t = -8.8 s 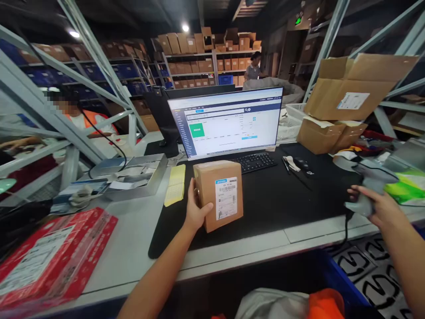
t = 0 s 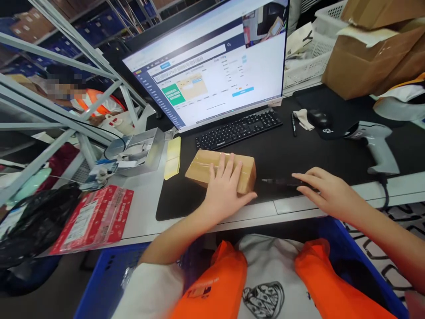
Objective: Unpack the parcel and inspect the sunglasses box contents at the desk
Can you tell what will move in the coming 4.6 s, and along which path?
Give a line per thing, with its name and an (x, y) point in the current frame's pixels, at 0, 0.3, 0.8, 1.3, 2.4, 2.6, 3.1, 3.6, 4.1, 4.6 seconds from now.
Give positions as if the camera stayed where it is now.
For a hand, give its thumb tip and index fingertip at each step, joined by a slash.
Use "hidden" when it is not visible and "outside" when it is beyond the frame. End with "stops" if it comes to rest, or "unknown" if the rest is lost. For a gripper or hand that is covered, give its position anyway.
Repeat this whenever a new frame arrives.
small brown cardboard parcel: (221, 172) (222, 172) (221, 171) (221, 171) (210, 176) (215, 175) (210, 175) (211, 175) (210, 180) (229, 175)
thin black knife: (284, 182) (270, 184) (267, 178) (288, 143) (218, 189) (243, 207) (249, 189) (250, 186) (280, 149) (252, 156)
left hand: (251, 193)/(242, 162) (246, 188)/(244, 159) (247, 188)/(246, 161) (245, 186)/(243, 162) (168, 170)/(176, 164) (181, 170)/(184, 163) (232, 189)/(220, 180) (232, 190)/(221, 181) (218, 193)/(208, 180) (212, 195)/(202, 177)
right hand: (299, 186)/(291, 175) (284, 186)/(275, 177) (279, 179)/(271, 171) (293, 144)/(293, 145) (234, 189)/(234, 196) (253, 206)/(252, 204) (261, 187)/(264, 185) (261, 187)/(263, 185) (284, 150)/(290, 155) (254, 152)/(253, 162)

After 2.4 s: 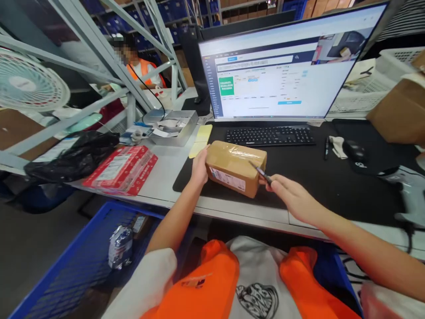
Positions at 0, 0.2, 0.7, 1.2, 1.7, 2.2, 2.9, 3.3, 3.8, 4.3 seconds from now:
small brown cardboard parcel: (236, 167) (244, 167) (242, 165) (242, 165) (242, 169) (260, 171) (254, 168) (253, 169) (260, 169) (257, 171)
thin black knife: (263, 175) (274, 200) (279, 188) (281, 186) (315, 163) (295, 158) (251, 170) (268, 167) (294, 168) (323, 169)
left hand: (205, 149)/(210, 146) (219, 151)/(219, 147) (257, 185)/(252, 172) (256, 186)/(251, 174) (246, 183)/(240, 169) (237, 183)/(232, 165) (243, 182)/(249, 175) (243, 181)/(249, 175) (255, 163)/(257, 151) (257, 150)/(271, 140)
right hand: (269, 182)/(262, 190) (278, 204)/(274, 204) (288, 192)/(289, 191) (287, 191)/(287, 191) (318, 166)/(320, 173) (294, 157)/(285, 166) (263, 175)/(260, 169) (279, 170)/(280, 166) unknown

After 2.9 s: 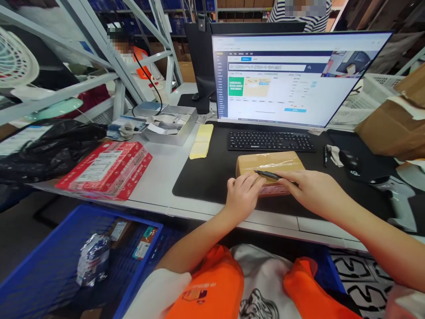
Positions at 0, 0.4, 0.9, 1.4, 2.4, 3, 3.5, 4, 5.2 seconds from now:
small brown cardboard parcel: (270, 173) (269, 174) (275, 174) (270, 175) (274, 170) (268, 172) (292, 160) (317, 148) hidden
thin black knife: (271, 175) (286, 172) (310, 176) (329, 178) stops
left hand: (258, 187)/(265, 180) (259, 186)/(265, 180) (270, 167)/(271, 155) (272, 154)/(284, 145) (262, 183)/(257, 179) (233, 188)/(226, 173) unknown
right hand: (281, 180)/(275, 174) (296, 176)/(293, 171) unknown

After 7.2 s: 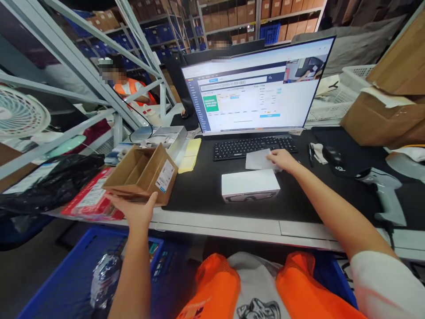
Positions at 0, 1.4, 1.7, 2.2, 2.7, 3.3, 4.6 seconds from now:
gray handheld barcode scanner: (385, 193) (385, 193) (385, 193) (377, 191) (365, 187) stops
frosted plastic bag with label: (261, 159) (247, 139) (231, 169) (218, 175) (216, 178) (212, 179) (238, 192)
left hand: (159, 194)/(107, 192) (221, 132)/(223, 130) (210, 129)/(218, 142) (201, 133)/(210, 146) (191, 129)/(208, 143) (174, 129)/(194, 145) (247, 204)/(252, 181)
right hand: (266, 156)/(273, 161) (276, 157)/(274, 156) (254, 200)/(244, 198) unknown

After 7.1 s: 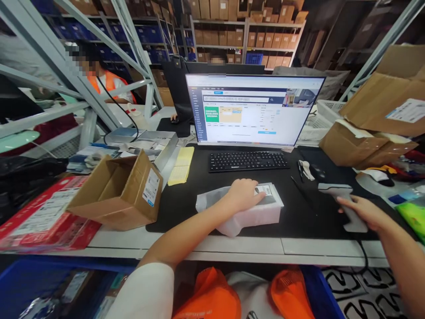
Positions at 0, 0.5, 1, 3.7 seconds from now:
frosted plastic bag with label: (239, 207) (254, 203) (373, 179) outside
left hand: (267, 193)/(258, 186) (274, 186)/(266, 186) (334, 133)/(322, 121) unknown
right hand: (336, 197)/(339, 201) (331, 214)/(327, 206) (275, 245)/(284, 203) outside

